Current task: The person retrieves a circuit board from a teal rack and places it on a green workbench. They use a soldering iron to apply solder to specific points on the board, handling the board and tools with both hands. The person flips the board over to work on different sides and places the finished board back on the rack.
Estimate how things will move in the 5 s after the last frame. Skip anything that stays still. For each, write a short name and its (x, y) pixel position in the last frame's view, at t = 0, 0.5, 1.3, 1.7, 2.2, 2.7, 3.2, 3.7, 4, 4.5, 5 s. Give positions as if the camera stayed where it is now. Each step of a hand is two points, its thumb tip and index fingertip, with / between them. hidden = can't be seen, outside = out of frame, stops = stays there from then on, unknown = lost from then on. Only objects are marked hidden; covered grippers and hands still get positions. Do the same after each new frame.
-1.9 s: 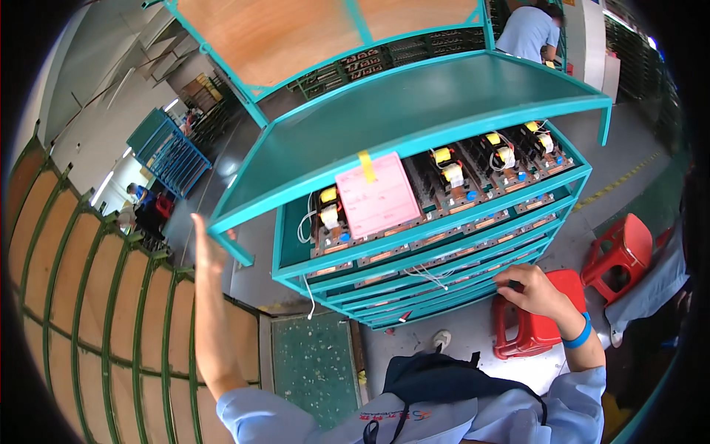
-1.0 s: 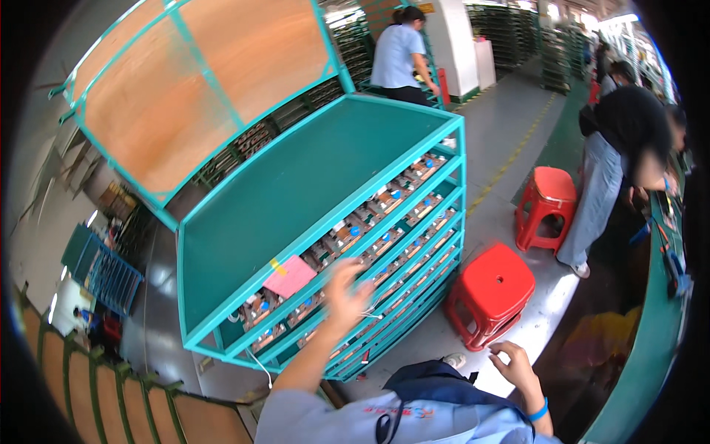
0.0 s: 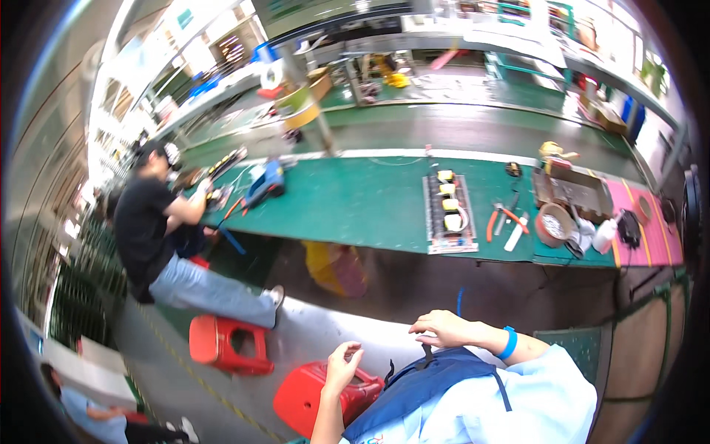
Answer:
long green circuit board with yellow transformers: (448, 209) (448, 209) (452, 208) (451, 211) (450, 213) (406, 204) (399, 222) (403, 219) (402, 219) (401, 207) (401, 208)
left hand: (361, 351)/(358, 344) (435, 263)/(434, 256) (443, 195)/(456, 192) (435, 188)/(461, 184) (443, 185)/(456, 183) (373, 209)/(379, 191) (367, 215)/(370, 216) (377, 226)/(378, 223) (381, 226)/(379, 224) (409, 236)/(414, 217) (394, 251)/(396, 242)
right hand: (419, 341)/(412, 333) (472, 264)/(472, 249) (447, 253)/(446, 247) (444, 244)/(453, 230) (442, 239)/(459, 225) (445, 231)/(437, 208) (444, 233)/(433, 211) (431, 234)/(431, 225) (431, 239)/(431, 233) (427, 228)/(427, 227) (428, 240)/(425, 236)

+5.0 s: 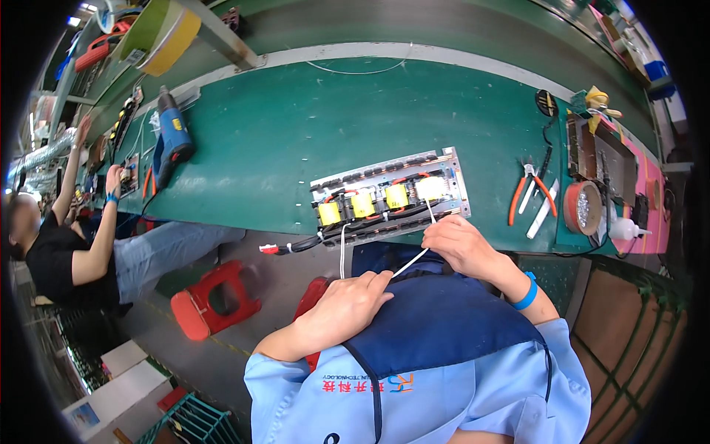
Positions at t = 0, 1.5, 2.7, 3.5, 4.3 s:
long green circuit board with yellow transformers: (387, 199) (381, 196) (413, 219) (410, 212) (408, 207)
left hand: (386, 299)/(388, 279) (317, 235)/(319, 190) (343, 232)/(351, 197) (348, 228)/(354, 199) (348, 216)/(349, 193)
right hand: (433, 249)/(428, 245) (435, 205)/(420, 168) (467, 208)/(449, 184) (467, 201)/(455, 182) (463, 192)/(451, 175)

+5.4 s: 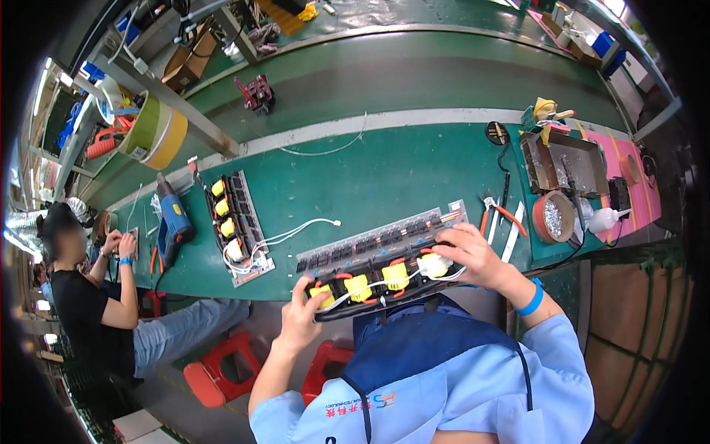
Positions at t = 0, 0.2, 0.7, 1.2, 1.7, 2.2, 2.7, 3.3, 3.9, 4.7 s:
long green circuit board with yellow transformers: (380, 264) (377, 271) (378, 273) (390, 273) (396, 298) (394, 283) (395, 272) (390, 265) (388, 271) (393, 268)
left hand: (316, 313)/(326, 294) (318, 323)/(331, 312) (317, 320)/(329, 315) (332, 319)/(343, 310) (338, 321)/(333, 299) (324, 298)/(332, 291) (333, 315)/(318, 290) (308, 280)/(319, 282) (309, 281)/(319, 281) (329, 285)/(327, 274)
right hand: (441, 273)/(438, 249) (449, 264)/(442, 256) (447, 270)/(440, 269) (460, 269)/(453, 262) (445, 276)/(435, 253) (422, 250)/(425, 254) (438, 205)/(428, 229) (462, 226)/(431, 236) (452, 249)/(425, 246) (459, 225)/(431, 235)

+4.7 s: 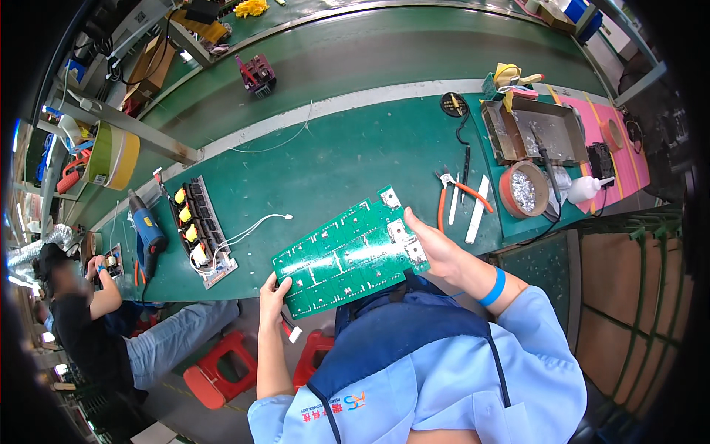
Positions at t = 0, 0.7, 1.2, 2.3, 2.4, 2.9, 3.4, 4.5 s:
long green circuit board with yellow transformers: (347, 258) (351, 256) (349, 256) (349, 257) (348, 256) (344, 262) (344, 250) (362, 243)
left hand: (290, 279)/(288, 269) (291, 277)/(288, 266) (293, 279)/(289, 268) (292, 281)/(289, 270) (290, 284)/(288, 272) (284, 295)/(279, 278) (283, 284)/(279, 266) (309, 83)/(299, 91)
right hand: (406, 209)/(379, 221) (410, 203)/(382, 219) (409, 205)/(385, 220) (411, 203)/(392, 214) (411, 204)/(393, 215) (416, 207)/(398, 220) (412, 205)/(403, 208) (410, 199)/(408, 212)

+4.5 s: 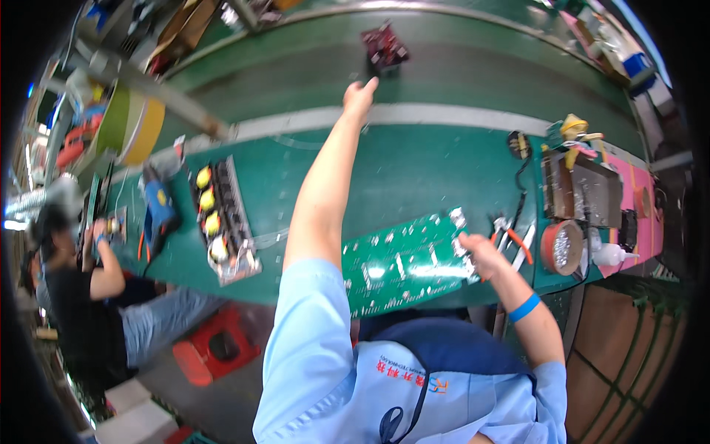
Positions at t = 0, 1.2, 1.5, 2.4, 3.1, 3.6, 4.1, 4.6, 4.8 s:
small purple circuit board: (384, 48) (455, 120) (454, 135) stops
left hand: (375, 79)/(359, 83) (459, 145)/(448, 112) (451, 174)/(438, 125) (332, 285)/(321, 265) (345, 271)/(328, 258) (340, 272)/(329, 257) (338, 272)/(330, 256) (300, 295)/(307, 289) (292, 318)/(290, 315)
right hand: (459, 233)/(452, 244) (455, 235)/(444, 241) (453, 231)/(443, 237) (466, 223)/(456, 232) stops

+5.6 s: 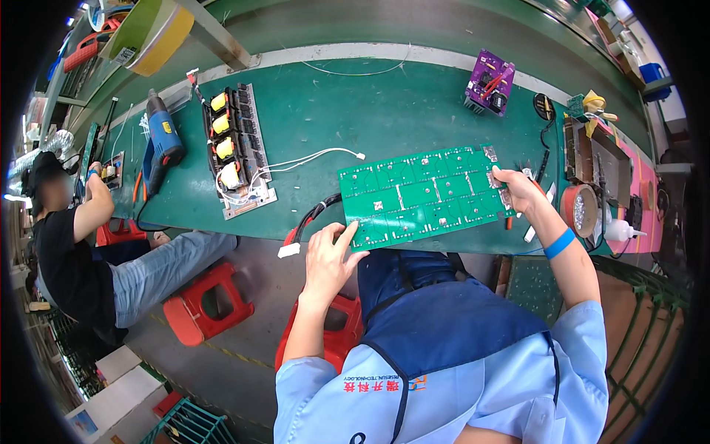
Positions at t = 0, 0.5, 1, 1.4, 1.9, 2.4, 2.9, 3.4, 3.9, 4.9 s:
long green circuit board with yellow transformers: (422, 196) (422, 197) (420, 197) (445, 178) (443, 175) (449, 175) stops
thin silver solder wire: (364, 74) (364, 74) (364, 74) (364, 74) (364, 74) (342, 78) (334, 87) (296, 194) (298, 200) (298, 186)
soldering iron with dark handle: (600, 191) (600, 191) (600, 191) (600, 191) (600, 191) (600, 191) (598, 205) (610, 226) (479, 267) (440, 266)
left hand: (363, 254)/(353, 224) (362, 254)/(348, 224) (356, 239)/(349, 217) (383, 210)/(376, 189) (377, 114)/(361, 113) (389, 70)/(379, 68) (402, 189)/(404, 182) (380, 239)/(372, 240) (384, 222)/(371, 226) (383, 219)/(370, 223)
right hand: (492, 166)/(485, 175) (492, 167)/(484, 176) (487, 167)/(477, 173) (514, 152)/(507, 159) (516, 156)/(512, 158) (596, 216)/(586, 211) (605, 217)/(597, 205) (615, 231)/(609, 217) (472, 253)/(476, 242) (412, 263)/(429, 242)

